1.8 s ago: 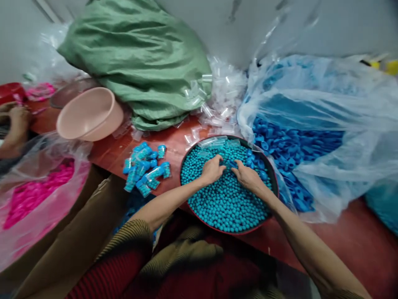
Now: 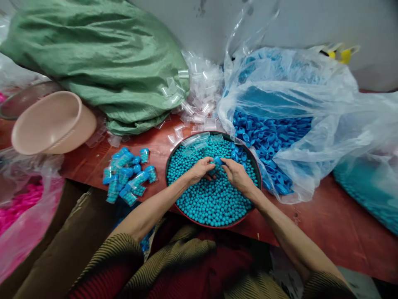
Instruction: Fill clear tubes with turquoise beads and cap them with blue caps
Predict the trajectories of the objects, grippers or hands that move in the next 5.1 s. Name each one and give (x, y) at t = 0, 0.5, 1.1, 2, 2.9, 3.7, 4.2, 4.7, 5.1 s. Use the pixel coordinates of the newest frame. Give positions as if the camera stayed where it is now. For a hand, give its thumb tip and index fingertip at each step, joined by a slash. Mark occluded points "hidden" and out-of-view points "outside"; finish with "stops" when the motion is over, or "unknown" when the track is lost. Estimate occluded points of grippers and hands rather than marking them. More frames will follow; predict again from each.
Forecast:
clear tube of turquoise beads: (212, 169) (212, 170) (212, 173) (210, 179) (199, 188) (166, 170) (151, 162) stops
blue cap: (218, 161) (216, 165) (216, 171) (216, 171) (207, 173) (172, 163) (154, 158) stops
left hand: (220, 165)/(217, 163) (218, 170)/(219, 160) (218, 177)/(219, 168) (218, 176)/(220, 165) (213, 175)/(211, 170) (161, 165)/(157, 155) (211, 168)/(212, 162) (213, 166)/(212, 164) (213, 165)/(214, 162)
right hand: (222, 166)/(217, 161) (222, 168)/(216, 169) (222, 176)/(223, 169) (205, 185)/(214, 163) (202, 190)/(205, 167) (210, 159)/(209, 151) (216, 165)/(216, 165) (230, 153)/(232, 153) (220, 161)/(214, 155)

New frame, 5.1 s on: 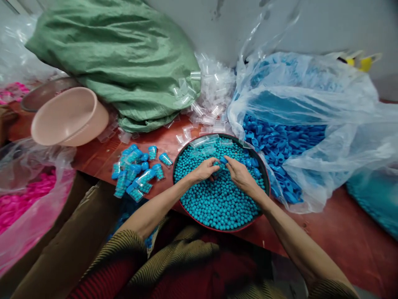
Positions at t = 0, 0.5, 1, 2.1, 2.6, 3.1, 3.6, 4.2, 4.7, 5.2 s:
clear tube of turquoise beads: (216, 167) (217, 170) (217, 172) (208, 178) (166, 159) stops
blue cap: (223, 161) (221, 166) (221, 169) (208, 175) (166, 155) stops
clear tube of turquoise beads: hidden hidden hidden hidden hidden (219, 162) (222, 177) (214, 175) (215, 173) (217, 174)
left hand: (221, 168)/(222, 165) (223, 171)/(224, 161) (223, 172)/(222, 165) (212, 176)/(214, 173) (164, 160)/(159, 149) (219, 166)/(221, 159) (220, 176)/(220, 175) (219, 176)/(219, 172) (221, 173)/(221, 166) (224, 178)/(223, 163)
right hand: (228, 164)/(223, 158) (226, 169)/(221, 169) (229, 172)/(223, 164) (206, 189)/(208, 166) (214, 161)/(217, 155) (219, 164)/(220, 159) (231, 176)/(232, 176) (227, 167)/(227, 166) (222, 169)/(220, 168) (226, 172)/(223, 174)

